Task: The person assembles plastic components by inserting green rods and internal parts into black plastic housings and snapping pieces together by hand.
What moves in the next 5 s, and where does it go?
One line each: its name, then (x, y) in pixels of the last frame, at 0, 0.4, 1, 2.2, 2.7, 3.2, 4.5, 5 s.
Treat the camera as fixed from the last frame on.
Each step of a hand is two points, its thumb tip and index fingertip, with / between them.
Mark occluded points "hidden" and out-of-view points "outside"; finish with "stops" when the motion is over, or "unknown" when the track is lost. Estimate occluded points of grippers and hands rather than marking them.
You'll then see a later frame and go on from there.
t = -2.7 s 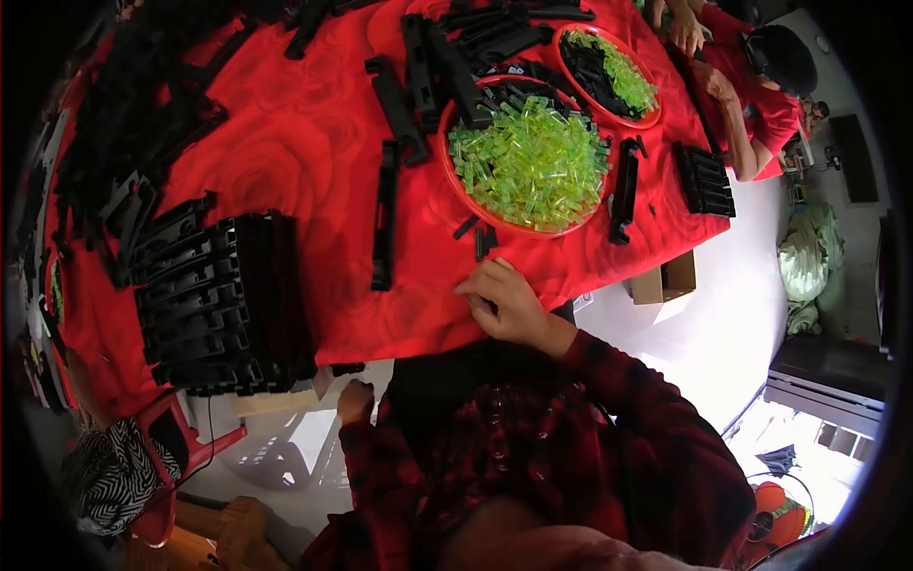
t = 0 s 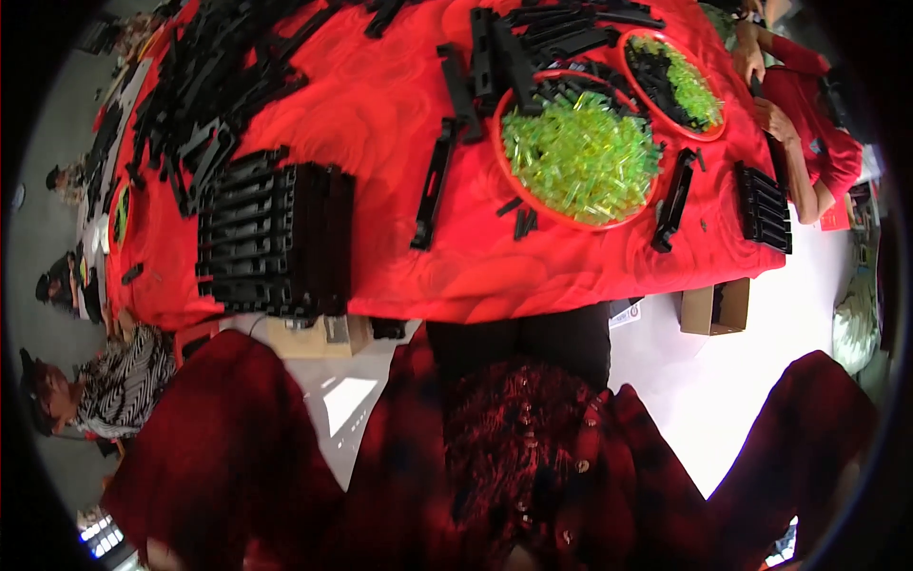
long black plastic housing: (434, 184) (434, 184) (431, 199) (485, 236) (495, 236) (490, 235) (486, 233) (488, 227)
small translucent green rod: hidden hidden hidden hidden (507, 220) (493, 233) hidden hidden
left hand: (116, 228)/(162, 86) (434, 170)/(404, 139) (448, 220)/(416, 193) (474, 226)/(498, 226) (479, 229)/(507, 228) (481, 231)/(502, 228) (484, 235)/(500, 226) (481, 236)/(496, 222)

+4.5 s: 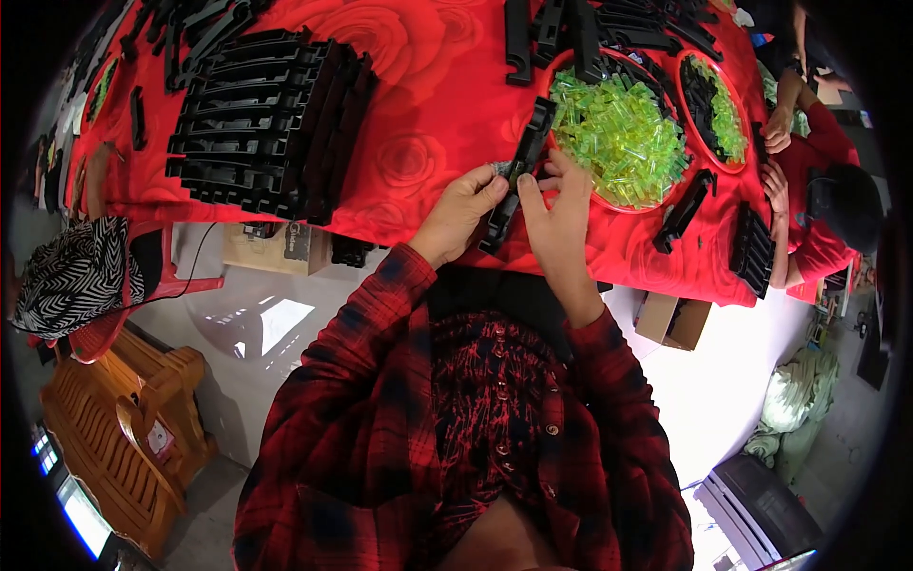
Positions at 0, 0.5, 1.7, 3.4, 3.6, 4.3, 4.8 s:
long black plastic housing: (518, 176) (519, 171) (521, 178) (502, 171) (500, 173) (513, 193) (479, 170)
left hand: (504, 179)/(520, 175) (501, 178)/(518, 170) (504, 182)/(521, 170) (477, 166)/(502, 159) (479, 168)/(503, 157) (494, 194)/(511, 180) (465, 158)/(497, 160)
right hand: (527, 178)/(550, 154) (517, 172)/(528, 160) (516, 181)/(524, 163) (522, 188)/(520, 156) (528, 186)/(523, 161) (508, 206)/(520, 204) (544, 194)/(546, 181)

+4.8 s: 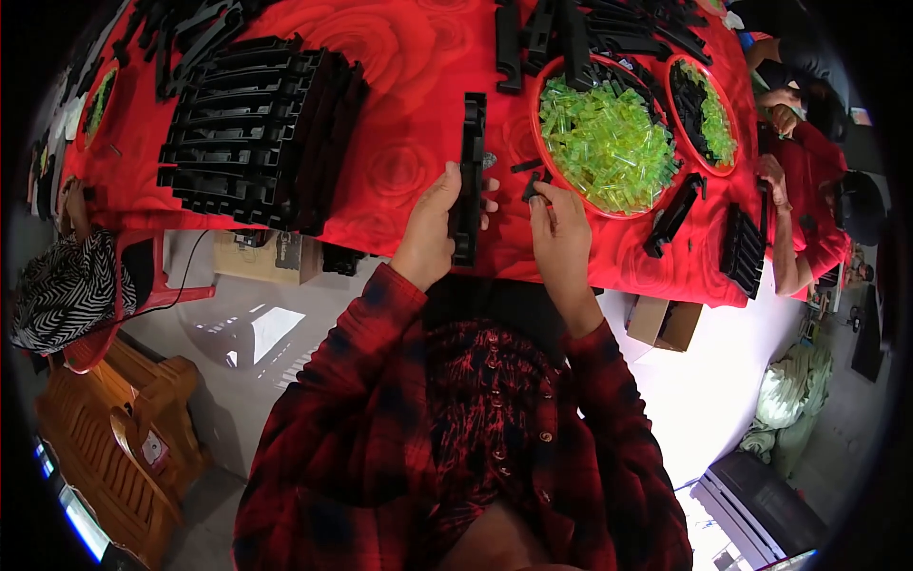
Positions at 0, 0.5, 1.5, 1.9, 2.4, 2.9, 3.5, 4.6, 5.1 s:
long black plastic housing: (469, 178) (471, 178) (462, 184) (464, 184) (463, 185) (464, 185) (462, 186) (497, 202) (496, 205)
small black plastic insert: (531, 188) (526, 193) (517, 203) (512, 198) (512, 199) (504, 205) (504, 210) hidden hidden
left hand: (456, 167)/(487, 168) (431, 156)/(489, 164) (497, 212)/(486, 176) (496, 209)/(489, 177) (493, 209)/(490, 178) (494, 212)/(492, 175) (487, 199)/(489, 183) (478, 186)/(503, 193) (481, 190)/(503, 199)
right hand: (534, 201)/(535, 188) (527, 181)/(520, 161) (515, 187)/(505, 188) (515, 200)/(507, 174) (514, 206)/(510, 178) (509, 217)/(504, 186) (515, 211)/(516, 208) (505, 194)/(508, 193) (503, 190)/(510, 193)

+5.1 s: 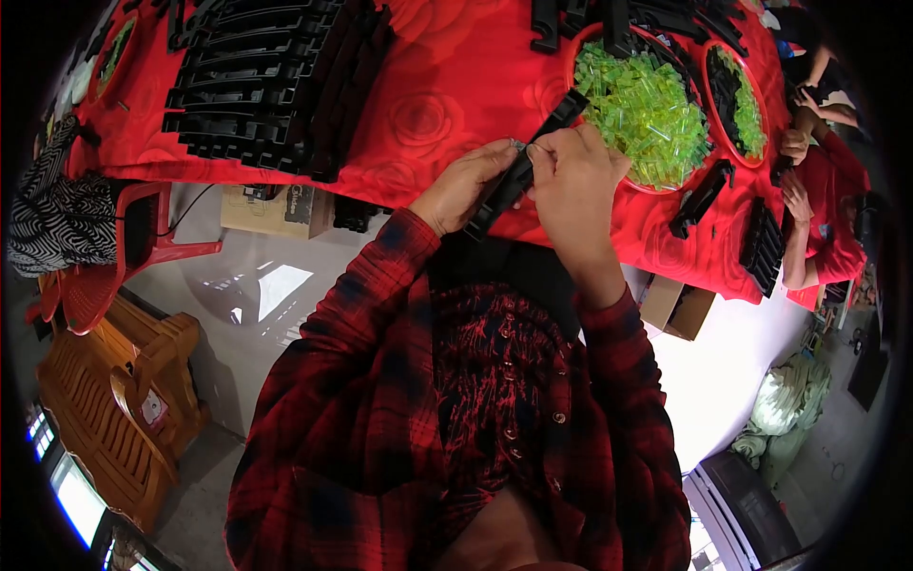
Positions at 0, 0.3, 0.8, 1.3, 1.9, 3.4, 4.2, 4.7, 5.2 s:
long black plastic housing: (525, 164) (533, 171) (538, 171) (542, 170) (544, 170) (554, 179) (548, 173) stops
left hand: (510, 147)/(531, 159) (532, 163)/(543, 172) (536, 177)/(533, 182) (534, 178)/(536, 179) (537, 180)/(543, 183) (555, 181)/(557, 195) (529, 154)/(561, 156) (526, 152)/(557, 143) (532, 161)/(555, 145)
right hand: (534, 149)/(541, 152) (545, 153)/(551, 157) (553, 164)/(554, 163) (561, 173)/(557, 159) (592, 164)/(609, 142) (572, 175)/(581, 154) (548, 177)/(571, 135) (541, 179)/(557, 158) (545, 172)/(555, 171)

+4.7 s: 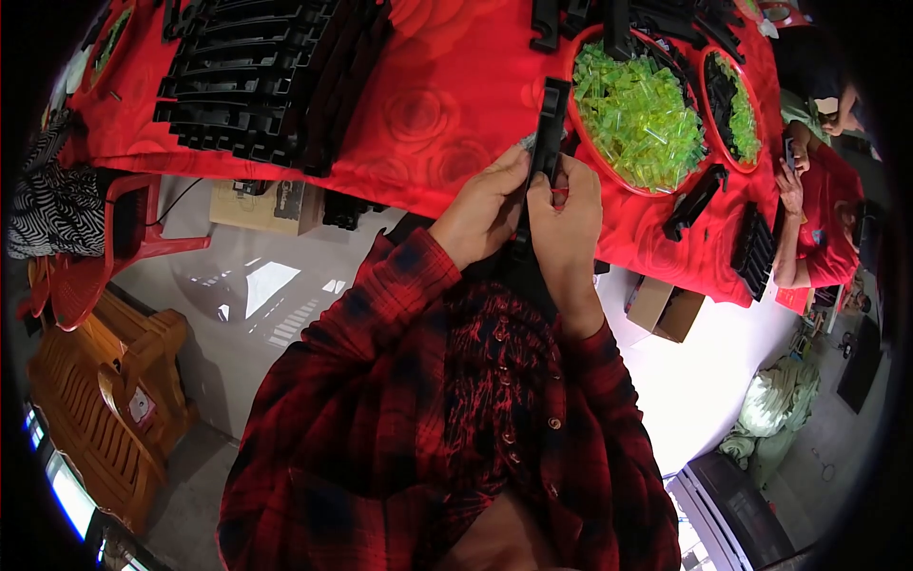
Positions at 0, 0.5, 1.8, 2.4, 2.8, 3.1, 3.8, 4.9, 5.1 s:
long black plastic housing: (541, 168) (545, 168) (520, 208) (543, 138) (543, 143) (526, 143) (559, 170) (562, 186) (563, 188)
left hand: (522, 150)/(554, 142) (528, 160)/(552, 144) (530, 172)/(548, 192) (524, 145)/(547, 133) (547, 158)/(552, 129) (529, 149)/(536, 130) (548, 183)/(543, 176) (556, 199)/(561, 198) (553, 202)/(551, 193)
right hand: (537, 179)/(553, 158) (541, 171)/(551, 171) (591, 202)/(593, 145) (558, 213)/(586, 200) (523, 221)/(555, 198) (510, 243)/(534, 201) (662, 114)/(608, 80) (664, 135)/(614, 120) (666, 137)/(618, 123)

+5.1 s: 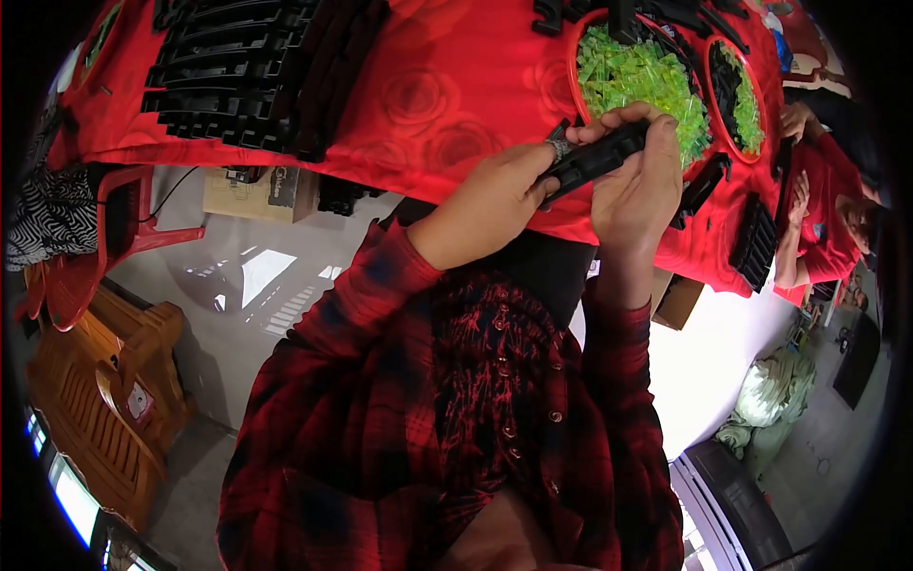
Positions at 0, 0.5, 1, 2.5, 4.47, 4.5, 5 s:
long black plastic housing: (568, 173) (580, 161) (587, 132) (575, 174) (537, 170) stops
left hand: (556, 187)/(554, 177) (516, 113)/(513, 71) (537, 189)/(541, 179) (566, 185)/(571, 192) (529, 186)/(527, 180) stops
right hand: (675, 123)/(625, 107) (709, 146)/(668, 116) (715, 161)/(685, 124) (667, 127)/(625, 91) (550, 176)/(553, 169) (548, 177)/(551, 170) (540, 180)/(549, 169)

